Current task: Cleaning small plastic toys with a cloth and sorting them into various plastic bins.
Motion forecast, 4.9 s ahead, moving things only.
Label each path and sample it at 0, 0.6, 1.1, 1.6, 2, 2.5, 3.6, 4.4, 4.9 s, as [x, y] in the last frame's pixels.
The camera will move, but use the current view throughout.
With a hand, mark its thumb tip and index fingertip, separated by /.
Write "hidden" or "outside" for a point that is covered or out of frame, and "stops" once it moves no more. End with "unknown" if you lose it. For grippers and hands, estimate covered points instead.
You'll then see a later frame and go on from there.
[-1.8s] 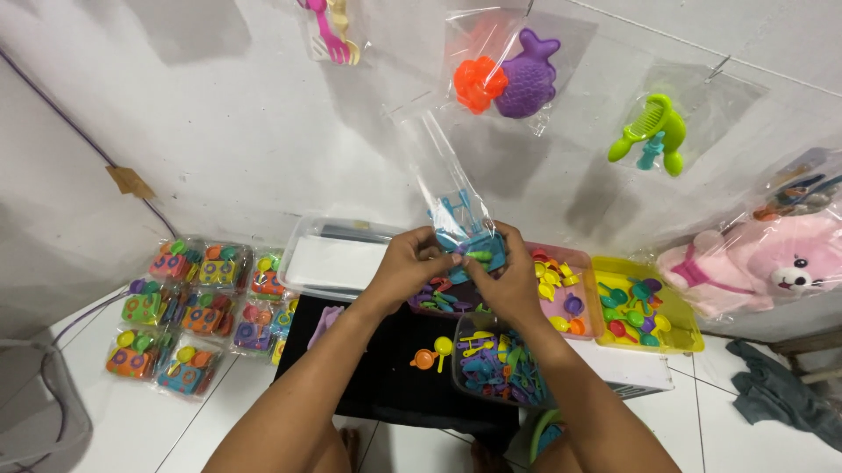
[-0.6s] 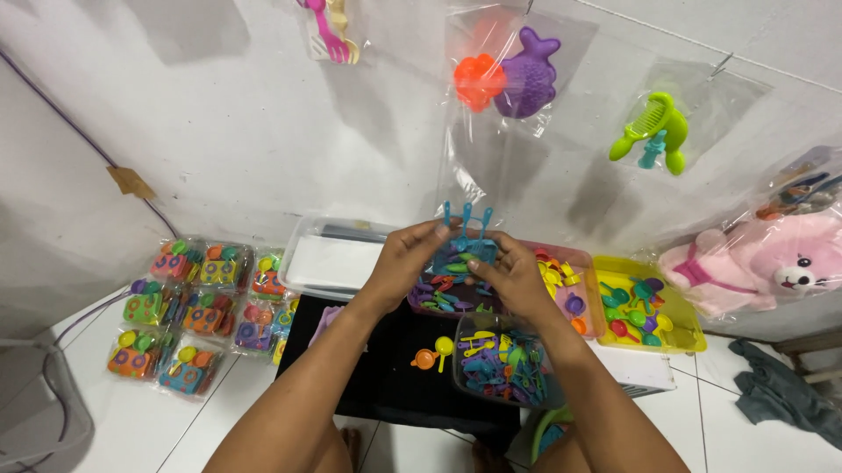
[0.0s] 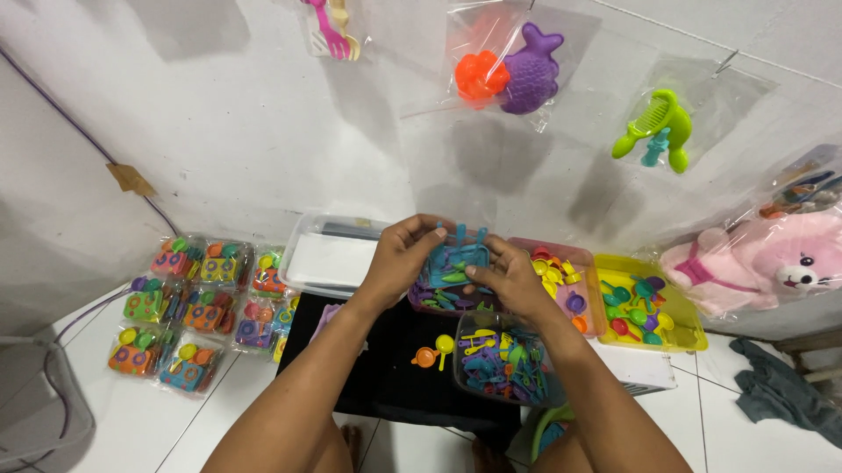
clear plastic bag with blue toy stove and utensils: [458, 226] [453, 228] [449, 231] [450, 231] [449, 239] [445, 238] [465, 290] [461, 255] [449, 276]
left hand: [444, 233]/[451, 222] [435, 225]/[445, 236] [425, 217]/[436, 219] [426, 220]/[441, 209] [440, 244]/[450, 231] [440, 228]/[449, 215] [453, 292]/[464, 290] [453, 271]/[460, 255] [445, 257]/[436, 237]
right hand: [466, 272]/[466, 245] [474, 260]/[472, 238] [472, 271]/[466, 243] [483, 263]/[465, 250] [485, 265]/[466, 253] [484, 268]/[465, 255] [495, 246]/[495, 243] [436, 287]/[460, 241] [466, 265]/[461, 238]

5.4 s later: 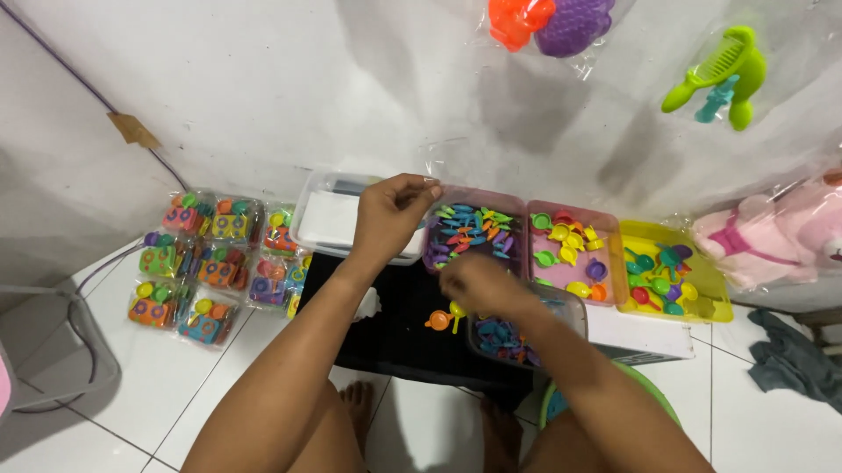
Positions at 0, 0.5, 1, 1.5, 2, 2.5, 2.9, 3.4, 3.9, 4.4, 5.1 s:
clear plastic bag with blue toy stove and utensils: [438, 217] [432, 216] [448, 211] [473, 237] [482, 251] [479, 263] stops
small orange toy pot: [438, 319] [436, 329] [503, 256] [555, 211] [589, 189] [528, 215] [522, 215] [516, 218] [524, 212] [505, 226] [501, 236]
left hand: [439, 194]/[435, 183] [429, 187]/[436, 173] [440, 189]/[448, 183] [476, 219]/[485, 207] [487, 236]/[490, 226] [480, 241]/[486, 236] [484, 232]/[486, 237] [474, 233]/[480, 239] [477, 233]/[485, 231] [476, 229]/[481, 230] [478, 240]/[478, 234]
right hand: [450, 290]/[443, 286] [438, 323]/[434, 312] [506, 254]/[506, 244] [544, 213]/[562, 210] [581, 190]/[598, 195] [521, 215]/[528, 206] [519, 216]/[513, 194] [492, 243]/[502, 202] [507, 218]/[516, 195] [500, 225]/[504, 207] [508, 216]/[506, 220]

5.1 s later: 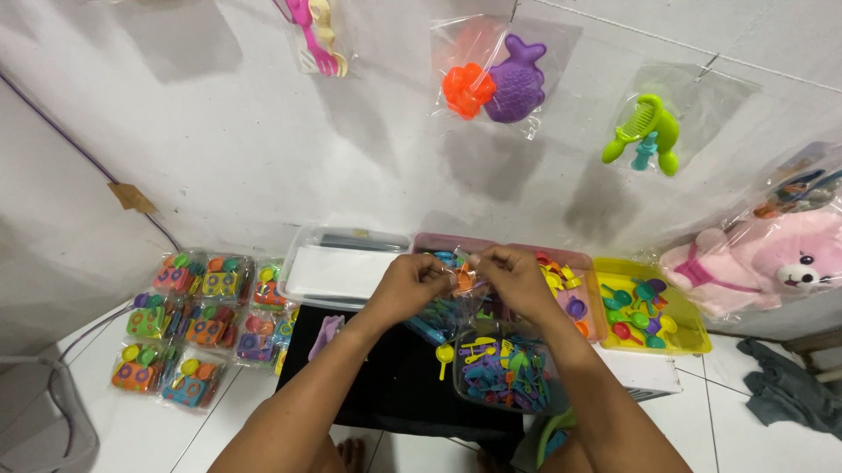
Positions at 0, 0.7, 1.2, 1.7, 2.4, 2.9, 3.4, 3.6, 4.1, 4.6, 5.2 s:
clear plastic bag with blue toy stove and utensils: [447, 305] [447, 308] [449, 307] [447, 305] [448, 294] [447, 288] [446, 285] [444, 285] [446, 281] [439, 277] [420, 284]
small orange toy pot: [463, 280] [464, 280] [470, 281] [474, 281] [477, 277] [465, 284] [467, 281] [465, 277] [467, 274] [439, 297] [417, 300]
left hand: [449, 285]/[450, 279] [447, 282]/[452, 274] [452, 289]/[457, 279] [449, 279]/[452, 269] [444, 261]/[452, 255] [439, 254]/[451, 248] [434, 257]/[446, 250] [435, 252]/[448, 247] [434, 253]/[444, 246] [426, 246]/[434, 240] [413, 249]/[418, 238]
right hand: [476, 261]/[475, 265] [468, 277]/[469, 265] [472, 276]/[473, 266] [476, 267]/[477, 260] [476, 280]/[482, 267] [486, 283]/[489, 275] [485, 278]/[499, 267] [478, 280]/[484, 257] [480, 266]/[488, 238] [462, 298]/[471, 266] [432, 359]/[428, 356]

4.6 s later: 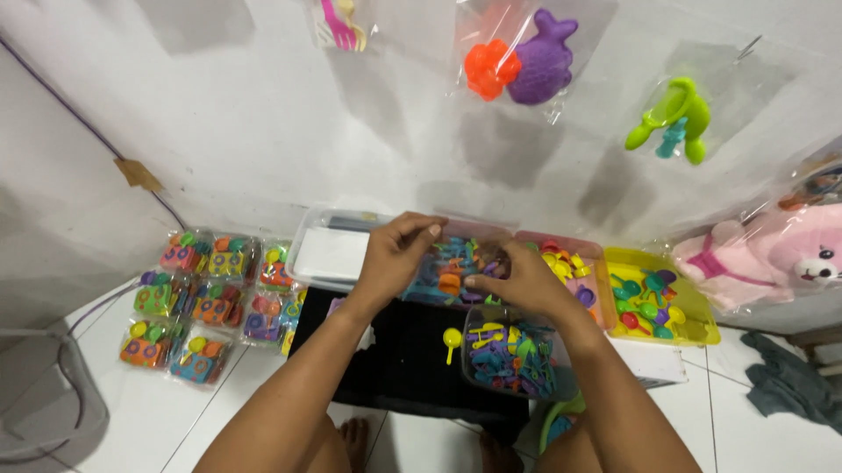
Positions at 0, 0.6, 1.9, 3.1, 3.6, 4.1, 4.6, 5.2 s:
clear plastic bag with blue toy stove and utensils: [451, 263] [432, 269] [438, 259] [457, 273] [460, 276] [456, 295] [460, 287] [466, 284]
small orange toy pot: [450, 282] [429, 285] [432, 278] [452, 289] [455, 294] [462, 317] [463, 305] [462, 307]
small yellow toy frying pan: [451, 339] hidden hidden [493, 223] [498, 227] [500, 230] [499, 229] [490, 248]
left hand: [440, 230]/[448, 225] [426, 233]/[431, 222] [431, 231]/[434, 219] [460, 252]/[463, 241] [460, 251]/[463, 240] [466, 251]/[467, 241] stops
right hand: [473, 285]/[483, 252] [437, 344]/[434, 341] [432, 338]/[427, 344] [479, 243]/[492, 217] [481, 245]/[499, 219] [488, 244]/[499, 225] [482, 248]/[498, 223] [494, 242]/[500, 237]

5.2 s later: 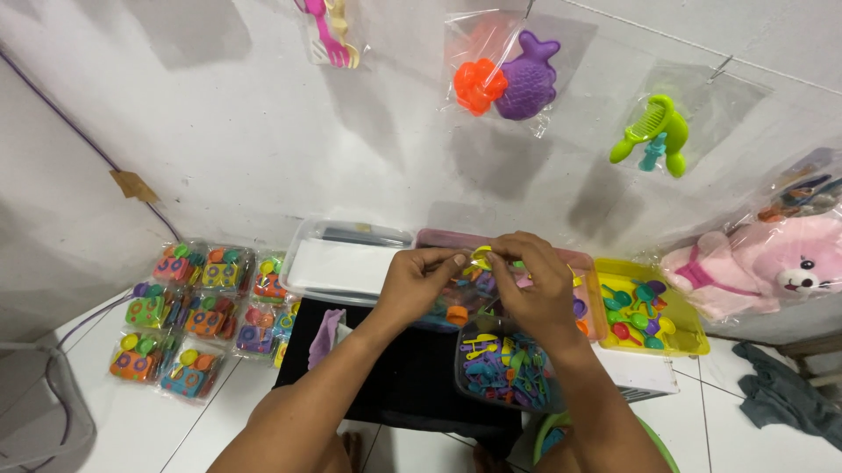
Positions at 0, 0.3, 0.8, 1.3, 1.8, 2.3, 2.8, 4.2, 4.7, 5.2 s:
clear plastic bag with blue toy stove and utensils: [460, 293] [461, 289] [456, 282] [470, 277] [483, 271] [479, 258] [475, 263] [481, 253] [484, 246] [484, 240]
small orange toy pot: [457, 315] [457, 307] [460, 302] [471, 298] [481, 295] [479, 276] [484, 279] [494, 283] [499, 274] [495, 268]
small yellow toy frying pan: [483, 258] [480, 263] [479, 269] [478, 281] [489, 275] [479, 253] [468, 259] [479, 267] [480, 257] [475, 252]
left hand: [461, 262]/[465, 253] [460, 258]/[465, 251] [447, 244]/[453, 242] [456, 280]/[453, 232] [467, 303]/[469, 273] [466, 284]/[465, 266] [468, 283]/[467, 269] [458, 301]/[472, 262] [460, 295]/[467, 258] [461, 291]/[468, 257]
right hand: [487, 252]/[493, 247] [487, 255]/[489, 253] [480, 272]/[512, 210] [492, 268]/[491, 259] [520, 243]/[524, 240] [487, 263]/[493, 246] [486, 255]/[485, 256] [488, 257]/[490, 252] [486, 257]/[491, 241] [481, 268]/[488, 239]

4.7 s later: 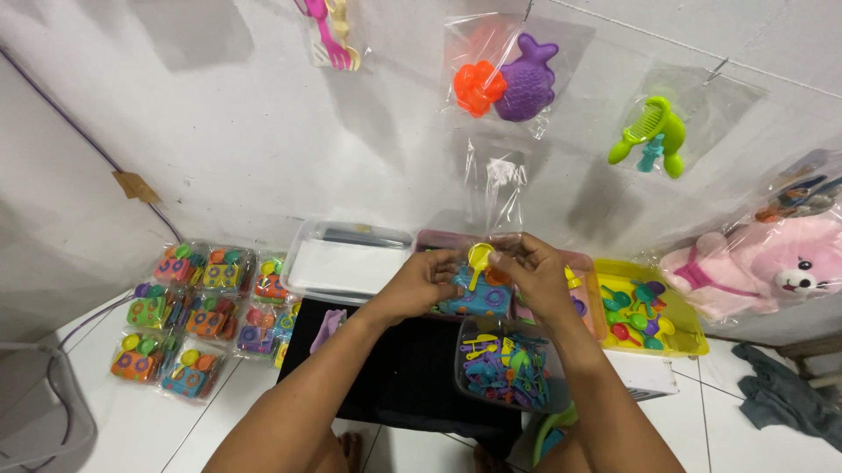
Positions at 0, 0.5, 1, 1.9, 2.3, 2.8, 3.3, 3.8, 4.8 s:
clear plastic bag with blue toy stove and utensils: [484, 247] [484, 241] [484, 241] [477, 245] [472, 246] [472, 236] [467, 248] [465, 259] [471, 272]
small orange toy pot: [499, 275] [494, 269] [494, 269] [485, 271] [477, 269] [478, 261] [479, 262] [477, 263] [486, 268]
small yellow toy frying pan: [480, 258] [475, 253] [470, 264] [460, 269] [451, 267] [450, 261] [451, 261] [451, 262] [457, 265]
left hand: [460, 295]/[467, 259] [461, 292]/[468, 258] [471, 270]/[471, 249] [459, 251]/[462, 249] [453, 239]/[458, 239] [450, 236]/[452, 235] [437, 237]/[429, 228] [440, 248]/[444, 232] [466, 279]/[452, 230]
right hand: [485, 257]/[490, 242] [481, 269]/[488, 239] [485, 258]/[494, 242] [500, 247]/[507, 248] [500, 247]/[499, 244] [504, 243]/[504, 237] [502, 245]/[515, 239] [496, 251]/[501, 241] [513, 243]/[514, 242]

